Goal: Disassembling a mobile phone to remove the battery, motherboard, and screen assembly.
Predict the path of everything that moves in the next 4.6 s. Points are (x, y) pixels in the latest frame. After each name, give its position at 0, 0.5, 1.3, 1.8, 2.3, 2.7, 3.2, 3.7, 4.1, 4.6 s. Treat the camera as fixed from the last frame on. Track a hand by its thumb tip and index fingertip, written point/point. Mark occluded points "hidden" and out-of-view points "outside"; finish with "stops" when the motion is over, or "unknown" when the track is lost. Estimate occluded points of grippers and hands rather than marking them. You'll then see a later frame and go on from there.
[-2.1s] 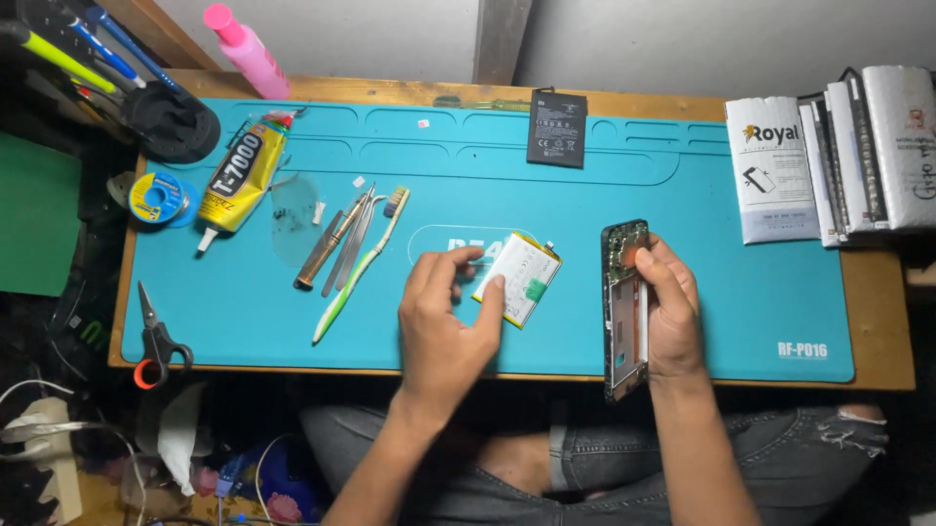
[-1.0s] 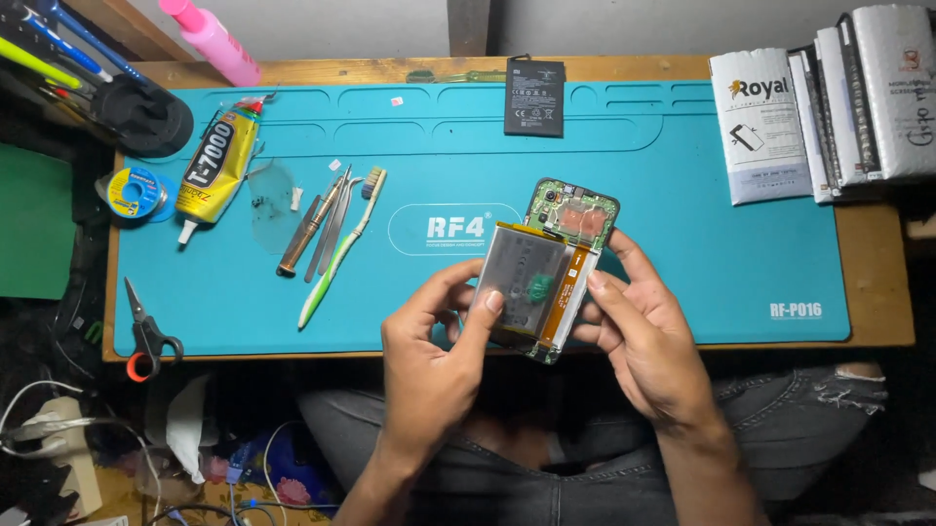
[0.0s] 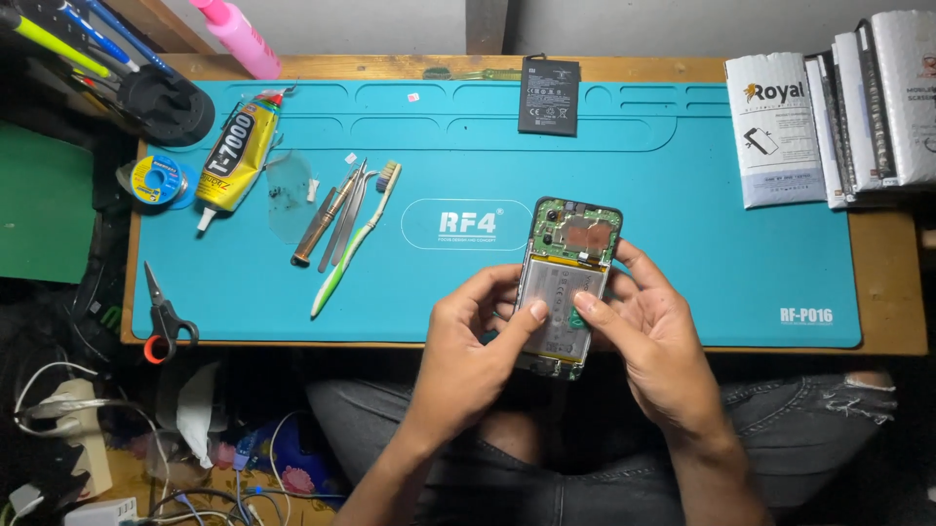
silver phone battery with green tab: (557, 308) (543, 277) (549, 226) (533, 245) (533, 245) (533, 245) (540, 269) (523, 261) (498, 245) (484, 234)
opened phone with exposed motherboard: (563, 288) (540, 262) (552, 208) (533, 232) (533, 232) (533, 232) (538, 253) (510, 246) (481, 236) (462, 226)
white Royal bubble pouch: hidden hidden outside outside outside (703, 387) (628, 339) (706, 382) (773, 399) (593, 369)
left hand: (540, 314)/(545, 277) (530, 285)/(522, 257) (556, 233)/(550, 203) (719, 497)/(747, 473) (757, 450)/(762, 435) (516, 280)/(497, 245) (533, 251)/(520, 243) (488, 265)/(504, 260) (448, 277)/(464, 239) (424, 293)/(425, 243)
right hand: (582, 306)/(588, 232) (564, 318)/(602, 236) (799, 484)/(825, 464) outside outside (677, 347)/(643, 294) (623, 306)/(605, 262) (636, 368)/(774, 334) (751, 397)/(726, 294) (569, 390)/(634, 295)

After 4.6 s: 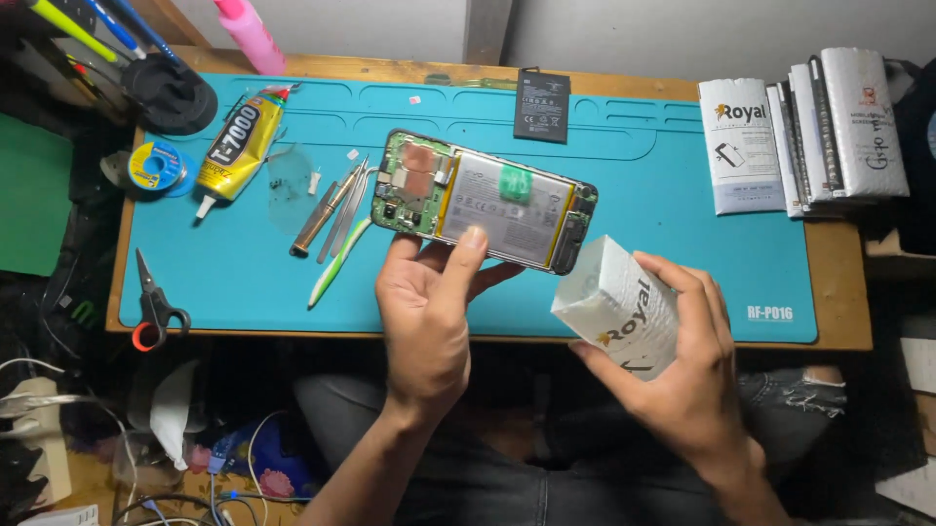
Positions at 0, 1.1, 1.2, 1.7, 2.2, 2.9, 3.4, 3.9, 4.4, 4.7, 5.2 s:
silver phone battery with green tab: (506, 209) (567, 272) (575, 272) hidden hidden hidden hidden hidden hidden hidden hidden
opened phone with exposed motherboard: (484, 202) (555, 268) (563, 268) (610, 280) (648, 349) hidden hidden hidden hidden hidden hidden
white Royal bubble pouch: (622, 311) (610, 319) (616, 319) (646, 318) (675, 357) (774, 129) (739, 136) stops
left hand: (475, 242)/(473, 201) (551, 294)/(536, 227) (560, 296)/(549, 232) (625, 341)/(618, 288) (669, 400)/(660, 328) (549, 278)/(535, 246) (542, 276)/(525, 260) (348, 218)/(349, 211) (345, 204)/(341, 214) (378, 203)/(376, 201) (555, 247)/(549, 219)
right hand: (585, 346)/(646, 258) (578, 355)/(634, 269) (579, 348)/(641, 266) (591, 333)/(676, 264) (611, 373)/(723, 315) (746, 146)/(802, 103) (704, 140)/(754, 111) (614, 220)/(643, 185) (643, 225)/(642, 214) (672, 217)/(660, 225) (738, 277)/(741, 266)

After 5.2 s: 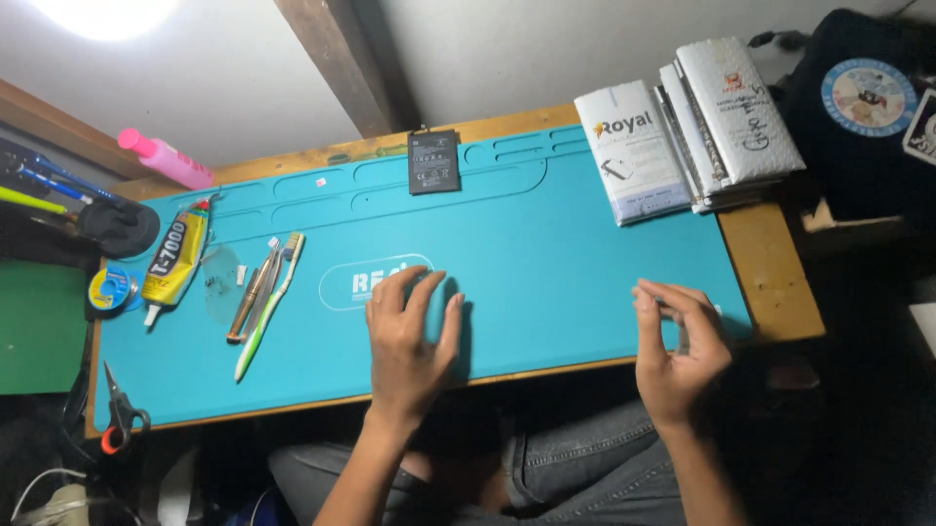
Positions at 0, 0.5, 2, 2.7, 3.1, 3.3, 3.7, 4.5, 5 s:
green phone with cracked screen: hidden hidden hidden (922, 451) (629, 355) (541, 346) (500, 332) (493, 314) (479, 360)
small white SIM ejector pin: (240, 275) (240, 275) (240, 275) (240, 275) (240, 275) (240, 275) (240, 275) (338, 306) (404, 328)
left hand: (454, 294)/(441, 271) (460, 295)/(449, 278) (484, 271)/(483, 257) (659, 351)/(671, 337) (559, 424)/(579, 412) (485, 462)/(506, 461) (376, 380)/(369, 366) (238, 275)/(233, 256) (361, 353)/(358, 330)
right hand: (642, 290)/(642, 279) (866, 330)/(864, 319) (823, 441)/(833, 433) outside/(880, 411) (661, 363)/(577, 342) (564, 351)/(498, 329) (507, 356)/(493, 312) (490, 336)/(484, 269) (475, 358)/(451, 300)

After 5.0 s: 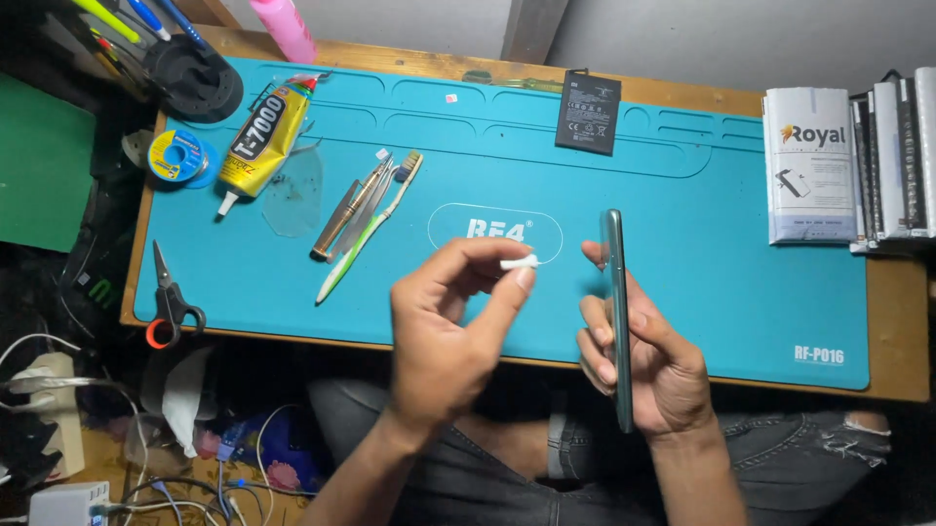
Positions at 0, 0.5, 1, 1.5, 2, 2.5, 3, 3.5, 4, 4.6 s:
green phone with cracked screen: (619, 319) (607, 318) (612, 313) (620, 311) (629, 288) (606, 296) (689, 281) (664, 297) (589, 300) (636, 301)
small white SIM ejector pin: (518, 263) (566, 289) (564, 287) (564, 287) (516, 248) hidden hidden hidden (436, 246) (436, 246)
SIM card tray: hidden hidden hidden hidden hidden (557, 262) (513, 258) (494, 232) (478, 221) (478, 221)
left hand: (527, 284)/(529, 256) (569, 303)/(563, 289) (567, 301)/(564, 286) (565, 299)/(565, 286) (515, 258)/(514, 247) (547, 269)/(554, 275) (502, 268)/(505, 271) (473, 242)/(468, 248) (517, 315)/(531, 336) (362, 241)/(352, 224)
right hand: (631, 317)/(584, 245) (606, 331)/(620, 239) (604, 337)/(640, 234) (604, 338)/(663, 239) (610, 313)/(677, 224) (587, 322)/(653, 227) (669, 297)/(742, 213) (667, 319)/(683, 252) (615, 328)/(596, 278) (663, 319)/(611, 278)

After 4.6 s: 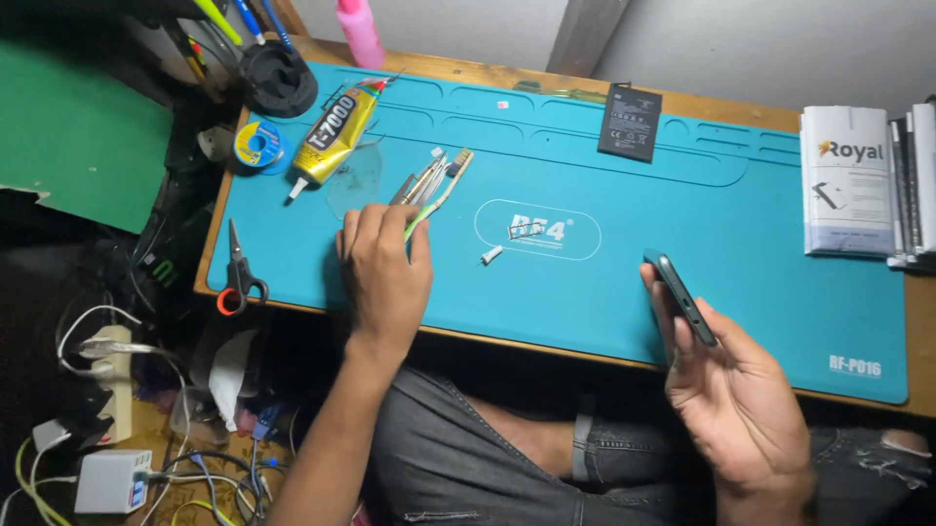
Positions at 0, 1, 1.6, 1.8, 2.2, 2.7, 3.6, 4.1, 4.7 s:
green phone with cracked screen: (680, 297) (715, 300) (732, 293) (703, 286) (487, 293) (403, 327) (614, 289) (581, 302) (547, 302)
green and white toothbrush: (429, 209) (623, 332) (503, 242) (439, 212) stops
blue charging cable: hidden hidden hidden hidden (135, 501) (215, 462) (444, 376) (439, 369) (448, 358)
left hand: (422, 229)/(416, 212) (585, 342)/(624, 308) (487, 266)/(496, 232) (427, 231)/(429, 209) (374, 360)/(367, 358) (265, 446)/(266, 458) (469, 381)/(475, 361) (448, 381)/(432, 354) (467, 371)/(434, 354)
right hand: (708, 312)/(655, 276) (747, 319)/(703, 293) (750, 320)/(719, 284) (708, 321)/(698, 274) (491, 329)/(503, 268) (405, 365)/(418, 307) (604, 319)/(620, 276) (577, 328)/(587, 279) (539, 328)/(555, 279)

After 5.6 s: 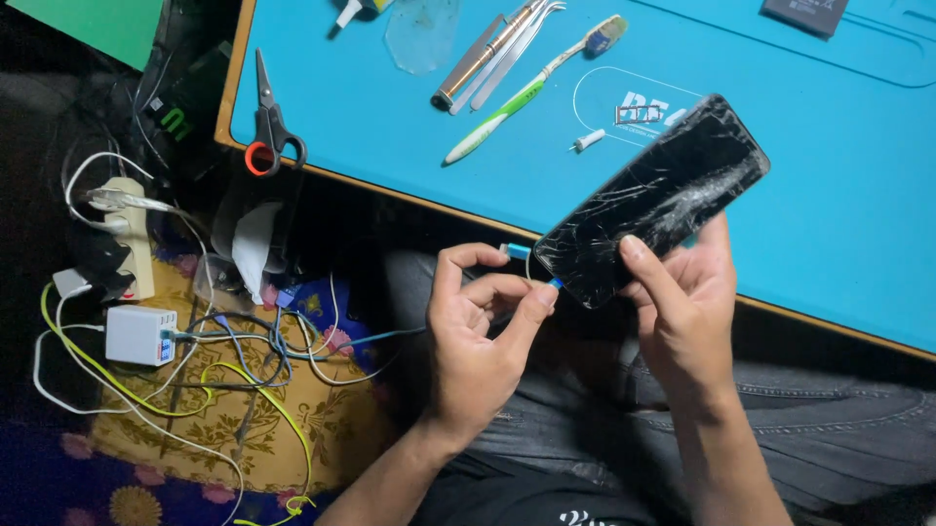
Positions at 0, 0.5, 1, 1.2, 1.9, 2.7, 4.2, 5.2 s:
green phone with cracked screen: (652, 202) (615, 140) (604, 157) stops
blue charging cable: (548, 288) (561, 261) (578, 269) (576, 267) (577, 258) (582, 262) (577, 262) (571, 263)
left hand: (545, 296)/(504, 261) (530, 207)/(542, 213) (535, 217)/(542, 233) (536, 216)/(541, 232) (522, 231)/(530, 225) (522, 228)/(532, 226) (521, 231)/(532, 226) (530, 218)/(538, 232)
right hand: (626, 250)/(669, 177) (597, 193)/(640, 92) (595, 206)/(624, 107) (595, 208)/(621, 110) (591, 211)/(605, 123) (592, 210)/(606, 122) (593, 212)/(609, 119) (594, 207)/(614, 117)

